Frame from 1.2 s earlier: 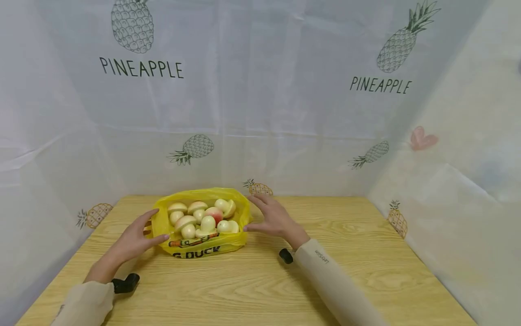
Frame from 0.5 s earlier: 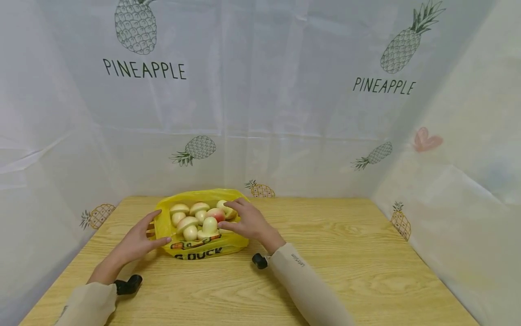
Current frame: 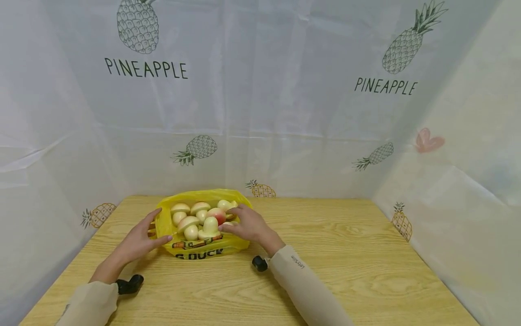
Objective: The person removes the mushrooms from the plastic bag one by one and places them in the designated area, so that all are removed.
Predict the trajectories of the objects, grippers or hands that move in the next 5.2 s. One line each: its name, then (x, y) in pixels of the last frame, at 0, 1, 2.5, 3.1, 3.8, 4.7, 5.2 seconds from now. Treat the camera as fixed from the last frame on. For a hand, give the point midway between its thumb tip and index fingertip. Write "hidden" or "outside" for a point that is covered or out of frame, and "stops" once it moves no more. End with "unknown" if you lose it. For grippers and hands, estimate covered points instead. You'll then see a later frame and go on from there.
cream toy mushroom: (229, 225) (229, 226) (230, 223) (231, 222) (235, 212) (260, 201) (264, 207)
right hand: (222, 222) (222, 229) (226, 225) (227, 224) (232, 213) (258, 202) (263, 207)

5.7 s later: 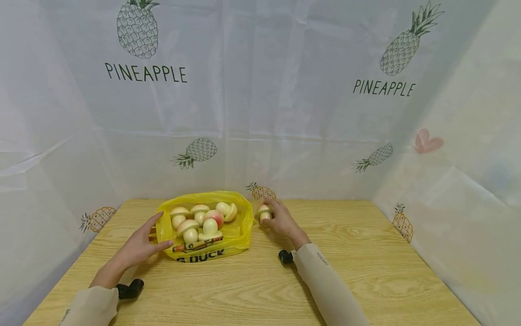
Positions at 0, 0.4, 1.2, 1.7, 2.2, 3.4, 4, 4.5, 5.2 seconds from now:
right hand: (263, 214) (264, 213) (264, 212) (268, 204) (259, 205) (211, 222) (204, 225) (203, 227) (206, 231)

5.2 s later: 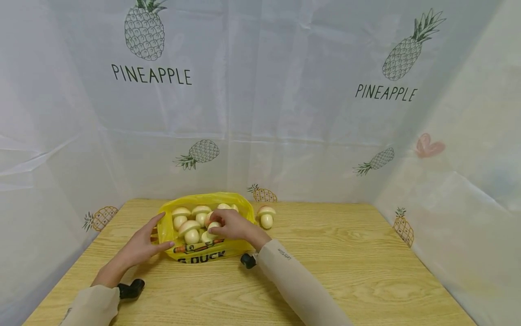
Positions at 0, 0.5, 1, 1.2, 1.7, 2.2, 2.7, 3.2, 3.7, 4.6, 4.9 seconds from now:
cream toy mushroom: (212, 232) (224, 230) (223, 230) (221, 230) (217, 232) (210, 233) (206, 233) (207, 230) (218, 217) (235, 216) (255, 209)
right hand: (208, 231) (222, 227) (227, 231) (227, 233) (217, 230) (210, 232) (202, 233) (203, 227) (216, 214) (236, 212) (257, 206)

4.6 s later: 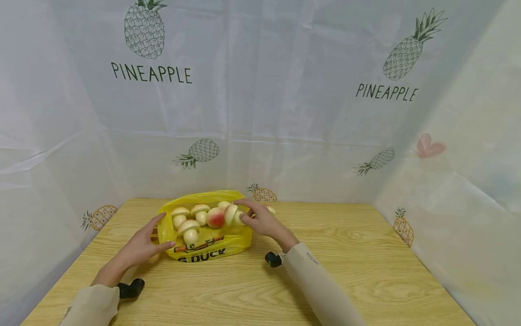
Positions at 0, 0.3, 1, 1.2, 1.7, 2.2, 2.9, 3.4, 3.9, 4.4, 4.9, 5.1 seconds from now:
cream toy mushroom: (234, 216) (255, 209) (287, 203) (289, 204) (291, 212) (288, 215) (290, 217) (289, 217) stops
right hand: (236, 212) (257, 206) (290, 201) (292, 202) (294, 208) (292, 211) (291, 216) stops

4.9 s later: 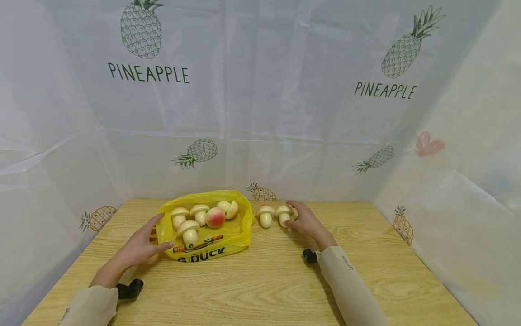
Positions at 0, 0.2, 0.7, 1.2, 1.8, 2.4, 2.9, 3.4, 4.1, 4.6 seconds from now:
red-capped toy mushroom: (215, 217) (215, 217) (215, 217) (215, 217) (215, 217) (215, 217) (215, 219) (213, 222) (212, 226) (210, 227)
right hand: (286, 214) (287, 214) (285, 208) (272, 210) (242, 215) (217, 219) (211, 219) (210, 224) stops

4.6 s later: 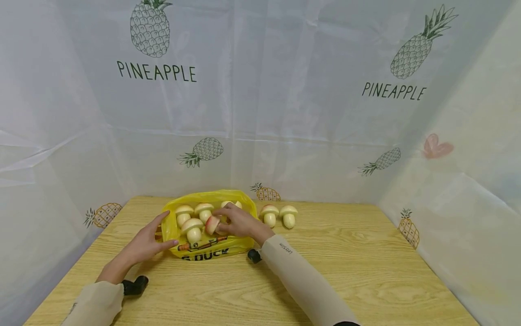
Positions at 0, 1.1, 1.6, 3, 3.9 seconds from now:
red-capped toy mushroom: (214, 225) (217, 225) (218, 225) (251, 212) (285, 210)
right hand: (212, 224) (213, 227) (213, 226) (249, 215) (284, 211)

